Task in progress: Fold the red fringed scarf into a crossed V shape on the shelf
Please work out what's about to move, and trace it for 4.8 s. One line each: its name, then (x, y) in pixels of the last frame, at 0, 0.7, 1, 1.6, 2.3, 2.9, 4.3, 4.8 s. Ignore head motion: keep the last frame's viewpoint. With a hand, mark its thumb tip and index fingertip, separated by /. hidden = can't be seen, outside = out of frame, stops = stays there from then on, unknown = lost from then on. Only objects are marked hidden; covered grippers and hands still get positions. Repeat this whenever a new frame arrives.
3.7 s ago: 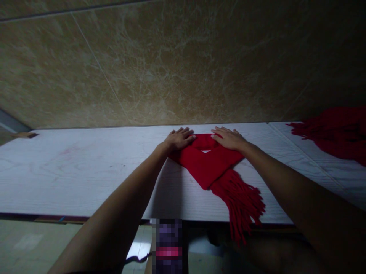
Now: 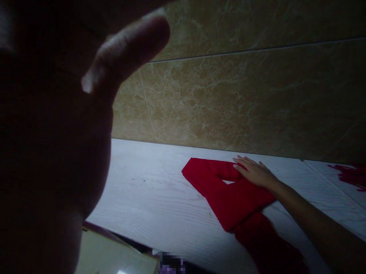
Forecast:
right hand: (234, 165)/(231, 160) (233, 165)/(230, 160) (234, 165)/(231, 160) (235, 165)/(231, 162) (242, 164)/(236, 161) (237, 169)/(231, 165) (246, 161)/(240, 159) (252, 159)/(246, 158)

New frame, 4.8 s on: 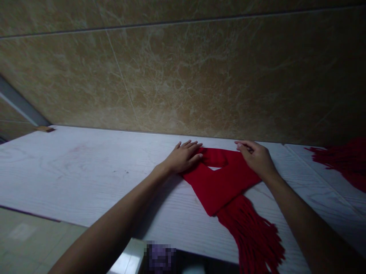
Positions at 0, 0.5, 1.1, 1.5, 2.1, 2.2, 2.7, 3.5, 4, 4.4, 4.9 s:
left hand: (201, 155)/(202, 145) (188, 145)/(198, 136) (186, 148)/(199, 141) (188, 147)/(199, 144) (192, 145)/(200, 145) (192, 145)/(200, 145) (192, 146)/(200, 146) (202, 157)/(203, 149) (201, 156)/(199, 147) (202, 155)/(200, 147) (199, 153)/(198, 146)
right hand: (239, 145)/(234, 144) (252, 144)/(245, 136) (257, 142)/(249, 135) (255, 142)/(248, 136) (260, 146)/(253, 135) (260, 145)/(253, 135) (260, 146)/(253, 135) (227, 152)/(226, 145) (224, 154)/(224, 146) (226, 154)/(224, 149) (231, 154)/(227, 147)

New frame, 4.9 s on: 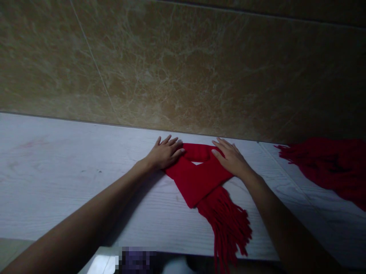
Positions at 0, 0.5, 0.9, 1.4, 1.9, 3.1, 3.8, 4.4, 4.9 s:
left hand: (183, 150)/(183, 143) (185, 151)/(185, 144) (184, 152)/(184, 144) (184, 152)/(184, 145) (184, 152)/(184, 145) (184, 151)/(184, 146) (171, 138)/(168, 137) (167, 137)/(161, 146) (166, 129)/(163, 140)
right hand: (214, 151)/(210, 144) (213, 150)/(210, 145) (211, 151)/(210, 146) (211, 151)/(210, 146) (211, 151)/(209, 146) (211, 151)/(209, 146) (229, 143)/(228, 146) (229, 144)/(228, 154) (232, 138)/(229, 148)

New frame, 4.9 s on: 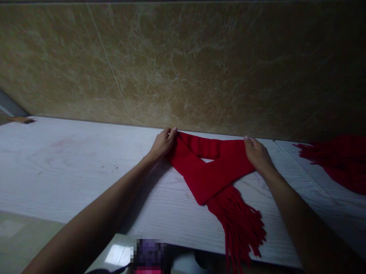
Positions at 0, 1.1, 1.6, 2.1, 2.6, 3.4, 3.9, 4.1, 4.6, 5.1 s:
red fringed scarf: (210, 180) (210, 182) (210, 185) (210, 185) stops
left hand: (176, 128)/(174, 139) (174, 129)/(170, 142) (177, 131)/(169, 144) (176, 129)/(175, 137) (174, 128)/(170, 145) (178, 132)/(170, 145) (178, 132)/(171, 146) (178, 132)/(171, 145) (178, 132)/(172, 147) (177, 132)/(176, 141)

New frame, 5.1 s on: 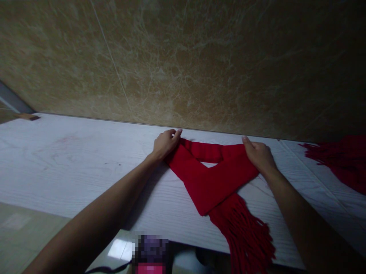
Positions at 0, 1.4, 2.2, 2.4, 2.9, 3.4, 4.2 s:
left hand: (180, 130)/(178, 139) (179, 133)/(176, 135) (198, 152)/(200, 144) (207, 154)/(212, 146) (215, 167)/(217, 154) (201, 149)/(204, 141) (169, 131)/(169, 133)
right hand: (241, 137)/(248, 153) (245, 142)/(242, 145) (228, 147)/(225, 142) (237, 140)/(231, 136) (213, 155)/(210, 143) (235, 140)/(227, 135) (247, 142)/(241, 143)

